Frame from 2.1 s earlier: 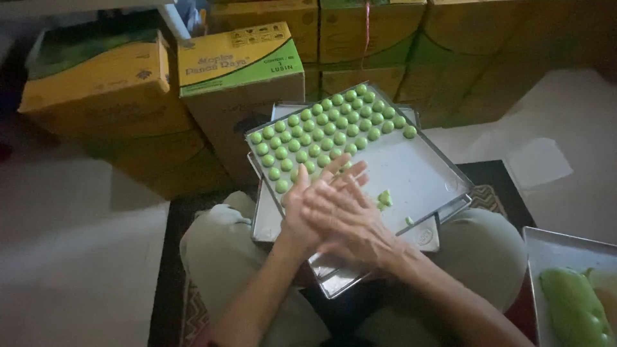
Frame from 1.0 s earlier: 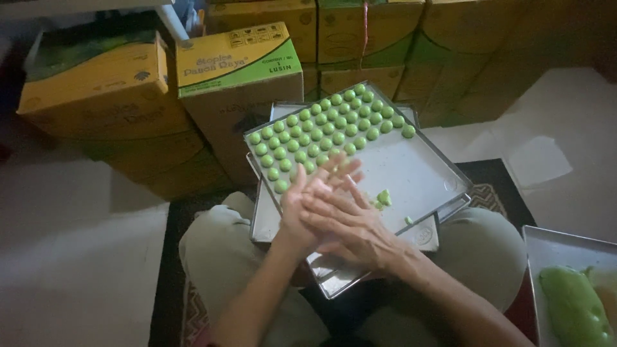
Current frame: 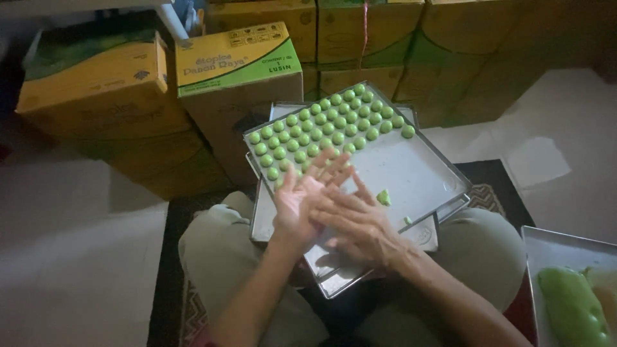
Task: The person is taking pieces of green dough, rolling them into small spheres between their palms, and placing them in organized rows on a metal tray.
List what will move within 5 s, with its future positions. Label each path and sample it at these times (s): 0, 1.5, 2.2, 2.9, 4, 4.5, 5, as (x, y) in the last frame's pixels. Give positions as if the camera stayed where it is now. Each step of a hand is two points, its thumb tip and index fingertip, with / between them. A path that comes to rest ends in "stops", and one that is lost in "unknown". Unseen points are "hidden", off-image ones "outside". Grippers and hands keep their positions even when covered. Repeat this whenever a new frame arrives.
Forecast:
small green dough ball: hidden (327, 198) (356, 191) (357, 191) (374, 165) (361, 153) (347, 158)
left hand: (285, 161)/(328, 148) (289, 160)/(337, 149) (336, 176)/(362, 183) (349, 178)/(361, 195) (331, 170)/(360, 174) (287, 159)/(311, 152) (280, 159)/(300, 150)
right hand: (325, 246)/(311, 212) (324, 215)/(319, 185) (335, 204)/(346, 180) (339, 208)/(350, 185) (367, 174)/(377, 158) (357, 162)/(365, 145) (350, 167)/(348, 153)

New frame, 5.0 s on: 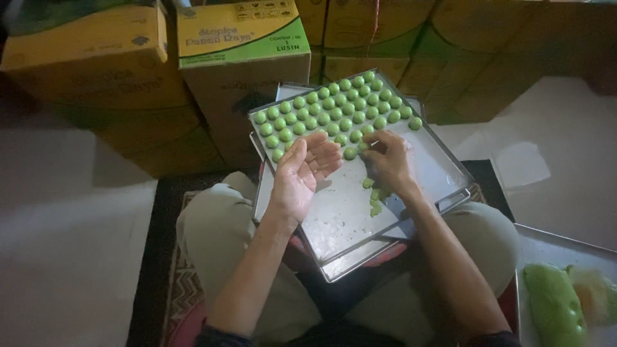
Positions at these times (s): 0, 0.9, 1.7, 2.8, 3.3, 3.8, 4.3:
small green dough ball: hidden hidden hidden (381, 199) (388, 180) (375, 178) (375, 182)
left hand: (299, 141)/(320, 134) (301, 143)/(319, 137) (306, 144)/(322, 138) (348, 165)/(355, 157) (379, 175)/(379, 163) (380, 177)/(375, 168) (378, 180)/(379, 179)
right hand: (363, 156)/(363, 142) (388, 147)/(368, 138) (397, 164)/(376, 164) (381, 201)/(377, 202) (393, 190)/(392, 174) (380, 188)/(377, 170) (374, 192)/(379, 164)

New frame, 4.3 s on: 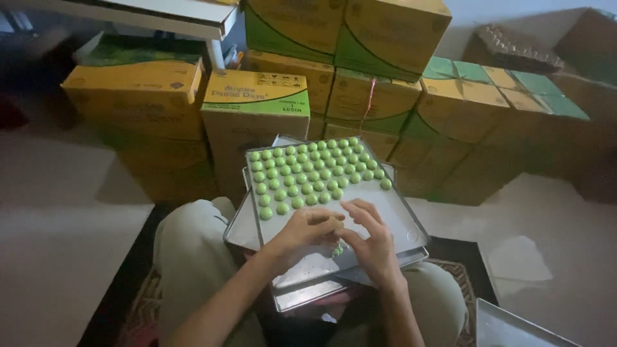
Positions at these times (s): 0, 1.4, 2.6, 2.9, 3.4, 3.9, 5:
small green dough ball: (336, 223) (330, 218) (308, 215) (311, 215) (303, 218) hidden (337, 223)
left hand: (340, 221)/(343, 223) (322, 205)/(342, 218) (291, 174)/(330, 169) (284, 172)/(328, 171) (292, 177)/(326, 176) (303, 185)/(342, 192) (330, 213)/(343, 222)
right hand: (333, 230)/(340, 206) (327, 225)/(327, 207) (318, 243)/(307, 222) (318, 236)/(312, 216) (313, 246)/(301, 226) (310, 244)/(305, 215) (329, 233)/(341, 206)

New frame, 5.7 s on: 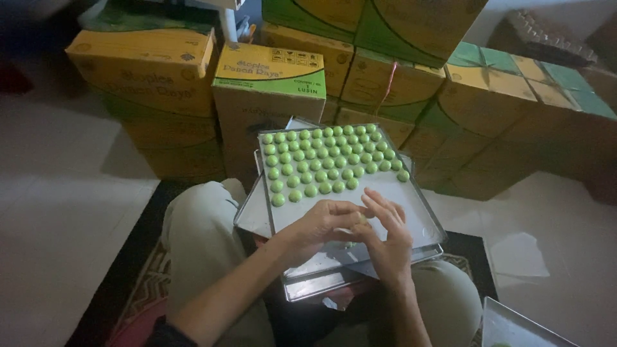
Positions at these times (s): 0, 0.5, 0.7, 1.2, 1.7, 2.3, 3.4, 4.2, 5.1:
small green dough ball: (361, 219) (358, 215) (342, 219) (327, 217) (328, 218) (328, 220) (355, 221) (356, 219) (365, 178)
left hand: (367, 214)/(370, 221) (348, 200)/(367, 212) (334, 179)/(368, 189) (311, 163)/(351, 163) (318, 176)/(357, 184) (309, 169)/(342, 173) (350, 207)/(362, 224) (350, 202)/(365, 218) (325, 228)/(336, 223)
right hand: (351, 223)/(361, 198) (351, 226)/(356, 205) (339, 230)/(342, 207) (341, 239)/(324, 220) (330, 245)/(319, 211) (344, 233)/(326, 210) (339, 229)/(350, 209) (342, 227)/(352, 208) (364, 189)/(363, 173)

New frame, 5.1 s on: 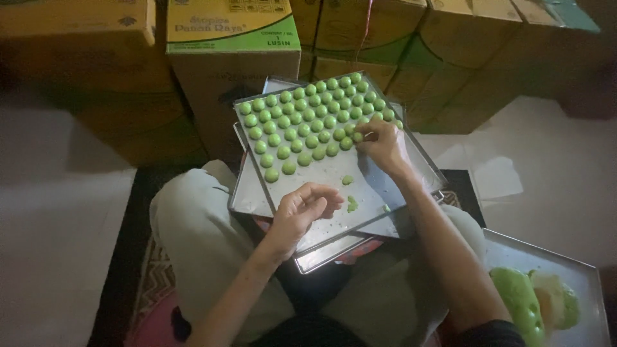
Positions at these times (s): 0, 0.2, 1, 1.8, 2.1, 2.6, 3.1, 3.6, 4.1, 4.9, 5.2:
large lump of green dough: (565, 304) (565, 304) (565, 304) (565, 304) (565, 304) (565, 304) (565, 304) (565, 304) (570, 289) (571, 282) (592, 281)
green dough scraps: (351, 202) (351, 202) (351, 201) (382, 203) (382, 202) (370, 202) (358, 202) stops
left hand: (326, 200)/(337, 193) (325, 200)/(336, 192) (313, 192)/(322, 185) (315, 192)/(324, 186) (315, 191)/(324, 185) (316, 186)/(325, 180) (320, 192)/(325, 182) (322, 195)/(328, 185) stops
right hand: (358, 148)/(355, 132) (361, 147)/(358, 129) (350, 203)/(345, 191) (381, 204)/(381, 203) (381, 199)/(384, 204) (366, 204)/(366, 201) (556, 227)/(568, 214) (567, 291)/(562, 307) (558, 290)/(572, 297) (557, 281)/(583, 274) (580, 281)/(614, 272)

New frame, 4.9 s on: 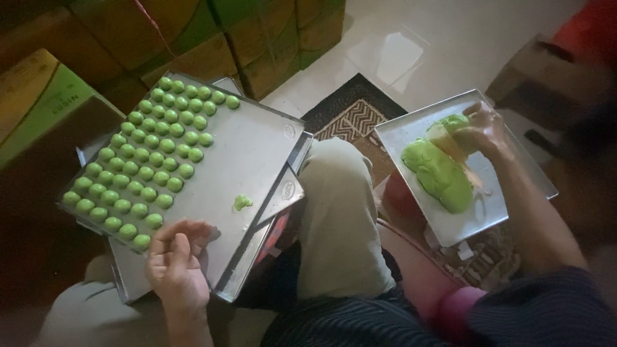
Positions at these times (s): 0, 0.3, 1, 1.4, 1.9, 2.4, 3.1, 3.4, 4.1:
large lump of green dough: (457, 130) (468, 120) (278, 126) (221, 170) (226, 166) (220, 169) (191, 208) stops
small piece of green dough: hidden hidden hidden hidden hidden (242, 116) (188, 195) (187, 189) (193, 199)
left hand: (183, 237)/(183, 223) (184, 238)/(186, 224) (185, 236)/(187, 221) (203, 218)/(197, 184) (251, 193)/(243, 165) (244, 196)/(238, 166) (186, 199)/(186, 182) (185, 199)/(189, 181) (185, 199)/(198, 186)
right hand: (452, 134)/(466, 113) (464, 123)/(483, 98) (310, 123)/(301, 82) (244, 158)/(222, 136) (238, 141)/(232, 133) (247, 121)/(242, 114) (193, 195)/(185, 187) (194, 192)/(182, 178) (188, 211)/(167, 200)

